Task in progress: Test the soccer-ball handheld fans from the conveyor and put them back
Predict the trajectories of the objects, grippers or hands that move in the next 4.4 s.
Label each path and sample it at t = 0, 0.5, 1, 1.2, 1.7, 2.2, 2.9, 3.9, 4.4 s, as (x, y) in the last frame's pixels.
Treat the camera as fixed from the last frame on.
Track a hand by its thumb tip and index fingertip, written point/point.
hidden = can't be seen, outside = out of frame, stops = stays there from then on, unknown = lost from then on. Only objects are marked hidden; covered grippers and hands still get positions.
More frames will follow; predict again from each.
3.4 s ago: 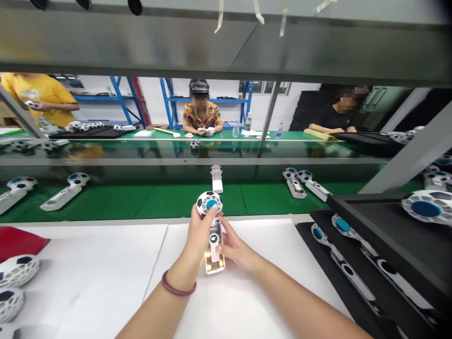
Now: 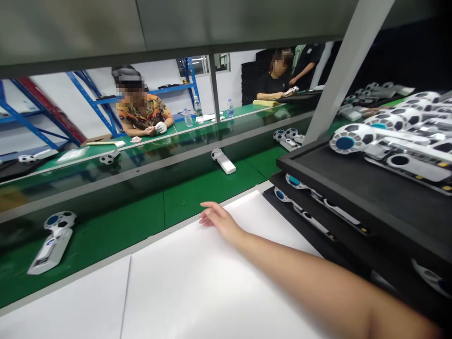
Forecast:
soccer-ball handheld fan: hidden hidden (158, 185) (172, 178) (166, 199) stops
soccer-ball handheld fan: (53, 242) (53, 242) (53, 242) (53, 242) (77, 219) (145, 228) (120, 290) (152, 269) (155, 268)
right hand: (205, 210)/(201, 207) (200, 210)/(200, 213) (195, 217)/(195, 219) (194, 215)/(195, 218) (193, 220)/(193, 221) (190, 226)/(189, 213) (176, 278)/(176, 234) (179, 259)/(179, 229) (180, 269)/(179, 230)

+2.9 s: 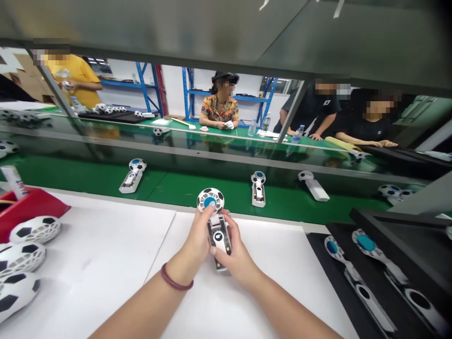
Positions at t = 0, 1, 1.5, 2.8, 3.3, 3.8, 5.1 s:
soccer-ball handheld fan: (215, 227) (216, 228) (213, 229) (210, 214) hidden hidden (249, 181)
soccer-ball handheld fan: (133, 175) (133, 175) (133, 175) (133, 175) (133, 175) (133, 175) (229, 204)
left hand: (214, 203)/(214, 203) (218, 214)/(225, 214) (216, 214)/(226, 219) (216, 221)/(218, 210) unknown
right hand: (211, 249)/(221, 216) (220, 236)/(222, 213) (218, 244)/(222, 214) (240, 229)/(236, 206) (244, 211)/(238, 210) (231, 228)/(223, 220) (223, 230)/(231, 202)

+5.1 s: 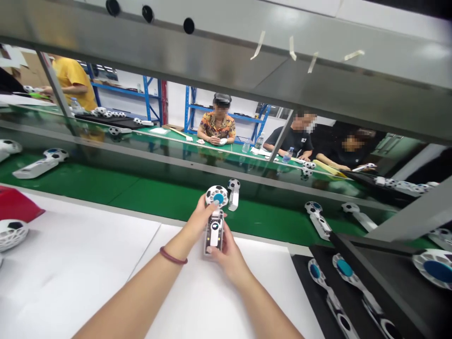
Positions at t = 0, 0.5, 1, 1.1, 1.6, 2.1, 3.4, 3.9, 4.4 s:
soccer-ball handheld fan: (215, 220) (212, 227) (212, 228) (213, 228) (214, 229) (214, 228) (198, 203) (195, 194) (192, 189)
left hand: (218, 202)/(215, 198) (214, 202)/(209, 202) (210, 201)/(209, 201) (210, 201)/(209, 201) (210, 202)/(211, 202) (207, 201)/(212, 201) (202, 208)/(208, 200) unknown
right hand: (208, 247)/(219, 218) (212, 242)/(217, 224) (213, 242)/(218, 224) (213, 242)/(219, 225) (214, 242)/(220, 225) (211, 246)/(219, 225) (230, 234)/(232, 219) (236, 226)/(233, 220) (231, 228)/(228, 222)

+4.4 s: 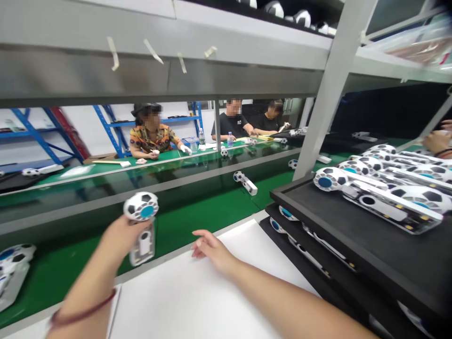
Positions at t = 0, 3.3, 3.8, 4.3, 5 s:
soccer-ball handheld fan: (142, 227) (216, 201) stops
soccer-ball handheld fan: (13, 273) (13, 273) (73, 239) hidden (211, 266)
soccer-ball handheld fan: hidden (25, 277) (67, 244) (144, 239) (186, 265)
left hand: (153, 215)/(150, 214) (20, 279)/(18, 286) (78, 246)/(78, 248) (129, 223)/(157, 221) (191, 265)/(188, 250)
right hand: (196, 242)/(194, 236) (130, 254)/(132, 243) (95, 257)/(112, 235) (196, 211)/(188, 219) (211, 252)/(212, 236)

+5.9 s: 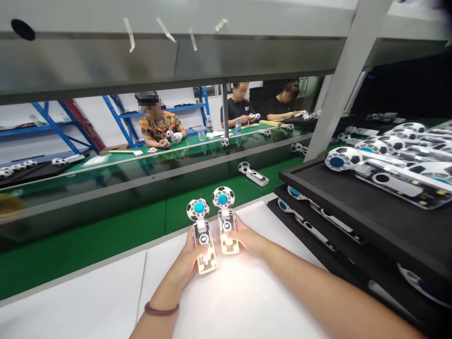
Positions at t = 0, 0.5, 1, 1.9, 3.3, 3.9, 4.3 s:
soccer-ball handheld fan: (226, 219) (225, 221) (226, 220) (226, 218) hidden hidden (235, 154)
soccer-ball handheld fan: (202, 235) (202, 235) (201, 236) (202, 235) hidden hidden (149, 200)

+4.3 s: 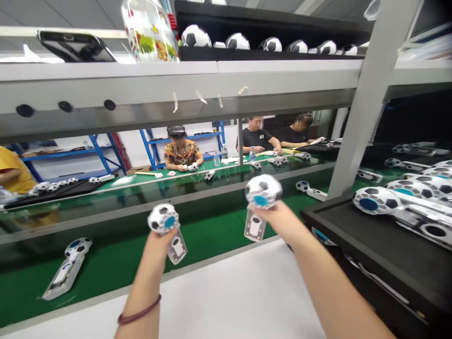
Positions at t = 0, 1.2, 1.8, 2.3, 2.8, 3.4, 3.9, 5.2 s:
soccer-ball handheld fan: (259, 205) (238, 212) (253, 209) stops
soccer-ball handheld fan: (169, 232) (199, 222) (199, 222) (199, 222) (199, 222) (199, 222) (199, 222) hidden
soccer-ball handheld fan: (68, 268) (68, 268) (68, 268) (68, 268) (126, 248) (211, 222) (222, 221) hidden
left hand: (175, 225)/(171, 222) (188, 241)/(190, 232) (182, 244)/(190, 242) (161, 242)/(167, 242) (133, 260)/(121, 257) (202, 231)/(204, 223) (205, 225)/(207, 219) (235, 252)/(237, 239)
right hand: (249, 208)/(248, 201) (245, 222)/(247, 208) (237, 229)/(232, 215) (237, 229)/(234, 214) (236, 230)/(233, 215) (230, 224)/(228, 209) (236, 214)/(235, 199) (235, 217)/(231, 201)

